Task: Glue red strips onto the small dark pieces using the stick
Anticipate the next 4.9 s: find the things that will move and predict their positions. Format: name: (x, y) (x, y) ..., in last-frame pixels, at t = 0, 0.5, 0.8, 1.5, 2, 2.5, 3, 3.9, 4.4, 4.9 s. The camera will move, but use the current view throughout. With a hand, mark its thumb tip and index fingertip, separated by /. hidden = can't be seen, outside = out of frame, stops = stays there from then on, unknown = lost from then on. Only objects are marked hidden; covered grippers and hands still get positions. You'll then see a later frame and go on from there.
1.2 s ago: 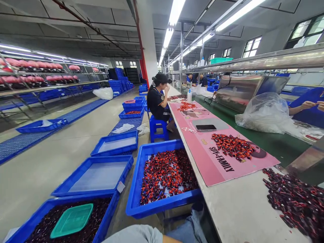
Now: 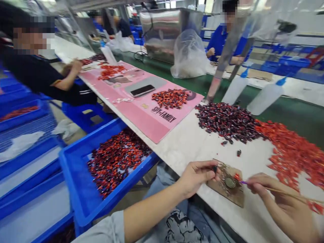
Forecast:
thin wooden glue stick with purple band: (281, 192) (267, 194) (268, 195) (266, 174) (278, 180) (258, 183) (256, 186) (261, 179) (275, 184) (274, 195)
small dark plastic piece: hidden (216, 170) (217, 171) (215, 171) (216, 170) (212, 172) (217, 176) (221, 178) (221, 178) (223, 180)
left hand: (219, 176)/(220, 164) (221, 178)/(219, 166) (219, 175)/(218, 166) (220, 176)/(217, 168) (220, 180)/(219, 166) (216, 165)/(215, 177) (224, 176)/(218, 176) (227, 178)/(225, 174) (227, 180)/(222, 177) (226, 179)/(222, 175)
right hand: (255, 184)/(249, 187) (244, 183)/(239, 190) (244, 184)/(237, 190) (257, 177)/(264, 151) (268, 180)/(262, 171) (246, 181)/(239, 195) (245, 182)/(232, 185) (250, 175)/(240, 184) (269, 180)/(252, 181) (257, 190)/(241, 187)

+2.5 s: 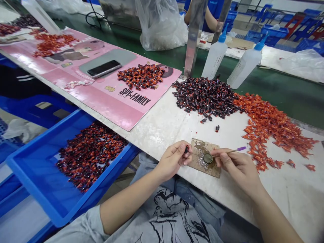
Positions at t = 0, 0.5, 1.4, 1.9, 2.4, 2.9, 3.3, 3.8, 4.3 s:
thin wooden glue stick with purple band: (230, 152) (229, 155) (234, 148) (244, 151) (242, 162) (237, 162) (241, 164) (245, 154) (242, 162)
small dark plastic piece: (186, 149) (193, 152) (197, 153) (197, 153) (198, 155) (198, 155) (199, 155) (200, 157) (200, 158)
left hand: (189, 142)/(191, 153) (198, 151)/(195, 152) (202, 153)/(202, 149) (200, 154)/(199, 152) (200, 154)/(199, 150) (200, 156)/(199, 152) (202, 155)/(200, 151) (203, 156)/(201, 153) (204, 158)/(202, 155)
right hand: (219, 152)/(215, 165) (218, 153)/(209, 157) (223, 146)/(216, 155) (239, 147)/(225, 151) (227, 159)/(212, 159) (223, 161)/(209, 162) (230, 163)/(213, 162) (229, 153)/(218, 161) (225, 160)/(211, 162)

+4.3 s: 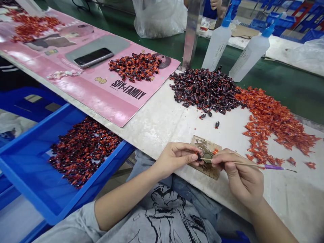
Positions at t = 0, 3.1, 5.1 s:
thin wooden glue stick with purple band: (246, 164) (319, 239) (29, 113)
small dark plastic piece: (198, 157) outside (21, 121)
small red plastic strip: hidden (267, 200) outside
right hand: (226, 161)/(211, 163) (271, 206)/(266, 201) (39, 120)/outside

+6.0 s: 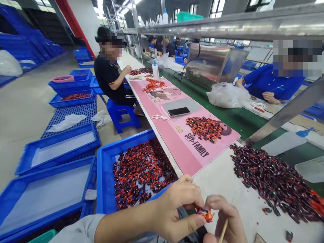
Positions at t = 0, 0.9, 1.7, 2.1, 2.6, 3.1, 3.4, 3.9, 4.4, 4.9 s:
thin wooden glue stick with purple band: (223, 231) (223, 239) outside outside outside outside outside outside outside outside
small dark plastic piece: (200, 212) (207, 239) outside (198, 178) (189, 159) stops
small red plastic strip: (208, 216) (213, 242) outside (202, 179) (191, 160) stops
left hand: (206, 229)/(200, 219) (202, 238)/(195, 240) outside (197, 181)/(195, 183) (182, 161)/(185, 152) (229, 190)/(233, 184) (243, 189)/(240, 183) outside outside outside
right hand: outside/(204, 217) outside outside outside/(240, 235) unknown

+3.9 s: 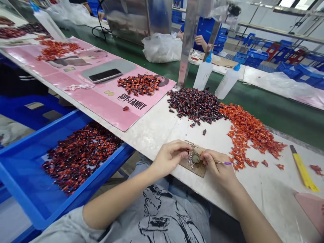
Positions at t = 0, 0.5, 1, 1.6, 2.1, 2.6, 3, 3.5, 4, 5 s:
thin wooden glue stick with purple band: (219, 162) (218, 155) (219, 158) (217, 164) (223, 162) (215, 161) (215, 161) (213, 158) (240, 174) (147, 153)
small dark plastic piece: (187, 151) (185, 154) (189, 158) (188, 160) (188, 159) (189, 160) (189, 161) (189, 161) (188, 162) (106, 142)
left hand: (188, 149)/(192, 148) (188, 152)/(188, 150) (191, 158)/(189, 154) (190, 159)/(189, 157) (189, 160)/(189, 155) (189, 162)/(189, 157) (190, 162)/(189, 158) (190, 163)/(190, 158) (188, 163)/(187, 159) (89, 142)/(119, 129)
right hand: (205, 153)/(202, 164) (211, 143)/(203, 160) (218, 146)/(202, 159) (207, 154)/(196, 165) (202, 158)/(201, 161) (195, 158)/(193, 161) (196, 157)/(194, 160) (197, 155)/(196, 160) (240, 158)/(238, 158) (136, 138)/(128, 135)

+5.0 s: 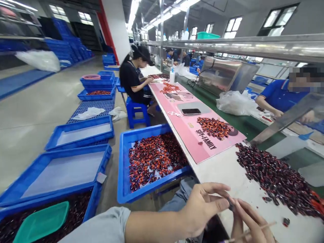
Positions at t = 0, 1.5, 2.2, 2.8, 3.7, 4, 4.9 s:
thin wooden glue stick with purple band: (251, 232) outside outside outside outside outside outside
small dark plastic piece: (231, 203) (218, 221) (230, 232) outside outside outside outside
small red plastic strip: (234, 203) (220, 224) (231, 231) outside outside outside outside
left hand: (235, 206)/(230, 190) (225, 223)/(227, 224) (233, 230)/(224, 222) outside outside outside outside
right hand: (230, 200)/(228, 195) (216, 221)/(216, 219) outside/(243, 232) outside/(220, 234) outside outside outside

